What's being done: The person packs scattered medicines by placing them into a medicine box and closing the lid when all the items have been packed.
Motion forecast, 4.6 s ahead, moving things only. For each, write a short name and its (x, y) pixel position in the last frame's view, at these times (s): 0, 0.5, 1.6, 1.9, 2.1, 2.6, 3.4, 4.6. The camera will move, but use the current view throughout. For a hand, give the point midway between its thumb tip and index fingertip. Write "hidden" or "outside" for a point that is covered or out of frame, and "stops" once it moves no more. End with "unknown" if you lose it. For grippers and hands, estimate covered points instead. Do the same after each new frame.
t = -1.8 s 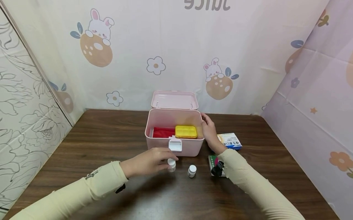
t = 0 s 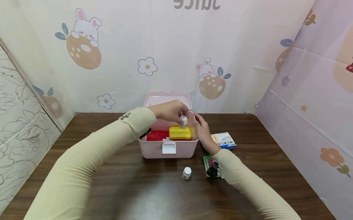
small white pill bottle: (183, 122) (187, 129) (188, 139) stops
left hand: (191, 123) (195, 130) (194, 140) (196, 140) (196, 141) (194, 134) (202, 151) (195, 177)

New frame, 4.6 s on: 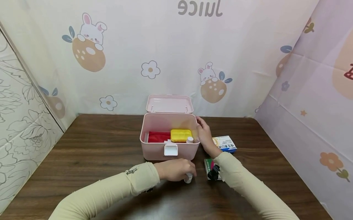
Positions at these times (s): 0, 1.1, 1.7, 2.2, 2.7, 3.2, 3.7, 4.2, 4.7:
small white pill bottle: (189, 177) (183, 136) (184, 125) (183, 134) (184, 140) stops
left hand: (197, 179) (193, 139) (194, 127) (192, 136) (190, 142) (192, 142) (191, 131) (157, 108) (149, 119)

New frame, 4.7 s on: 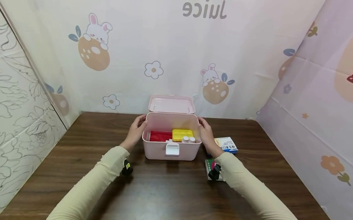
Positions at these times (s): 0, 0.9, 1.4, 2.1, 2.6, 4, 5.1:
white, green and magenta medicine carton: (213, 169) (213, 169) (221, 170) (221, 168) (226, 150) (183, 114) (163, 125)
right hand: (204, 120) (220, 137) (225, 168) (225, 173) (231, 155) (187, 117) (163, 126)

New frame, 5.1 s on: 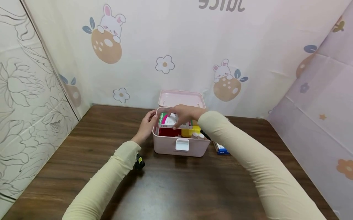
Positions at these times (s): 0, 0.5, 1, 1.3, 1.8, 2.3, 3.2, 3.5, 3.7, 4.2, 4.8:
white, green and magenta medicine carton: (173, 121) (171, 125) (169, 126) (169, 127) (170, 127) (175, 130) stops
blue and white medicine carton: (222, 149) (222, 149) (222, 149) (222, 149) (222, 149) (222, 149) (222, 149) (235, 144) (234, 143) (235, 142) (243, 128)
right hand: (173, 122) (171, 126) (170, 129) (170, 128) (171, 130) (183, 122) (226, 131) (226, 141) (227, 144) (229, 144) (233, 128)

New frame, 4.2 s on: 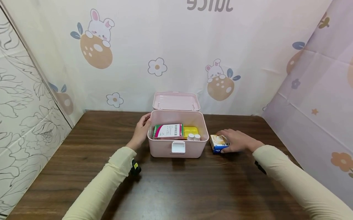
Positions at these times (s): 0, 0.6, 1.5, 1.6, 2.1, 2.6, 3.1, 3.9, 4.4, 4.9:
blue and white medicine carton: (225, 143) (229, 129) (202, 116) (198, 116) (178, 119) (169, 123) (166, 127) stops
right hand: (224, 143) (228, 128) (201, 114) (196, 114) (176, 119) (165, 122) (163, 127) (163, 130) (163, 128) (180, 107)

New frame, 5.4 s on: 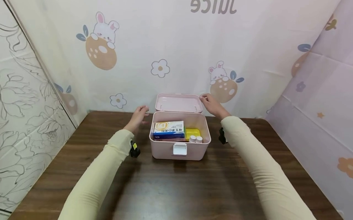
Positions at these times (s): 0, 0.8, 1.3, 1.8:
pink medicine box lid: (179, 103) (179, 103) (179, 102) (179, 96)
left hand: (151, 106) (161, 105) (161, 105) (161, 101)
right hand: (206, 97) (205, 105) (206, 105) (208, 99)

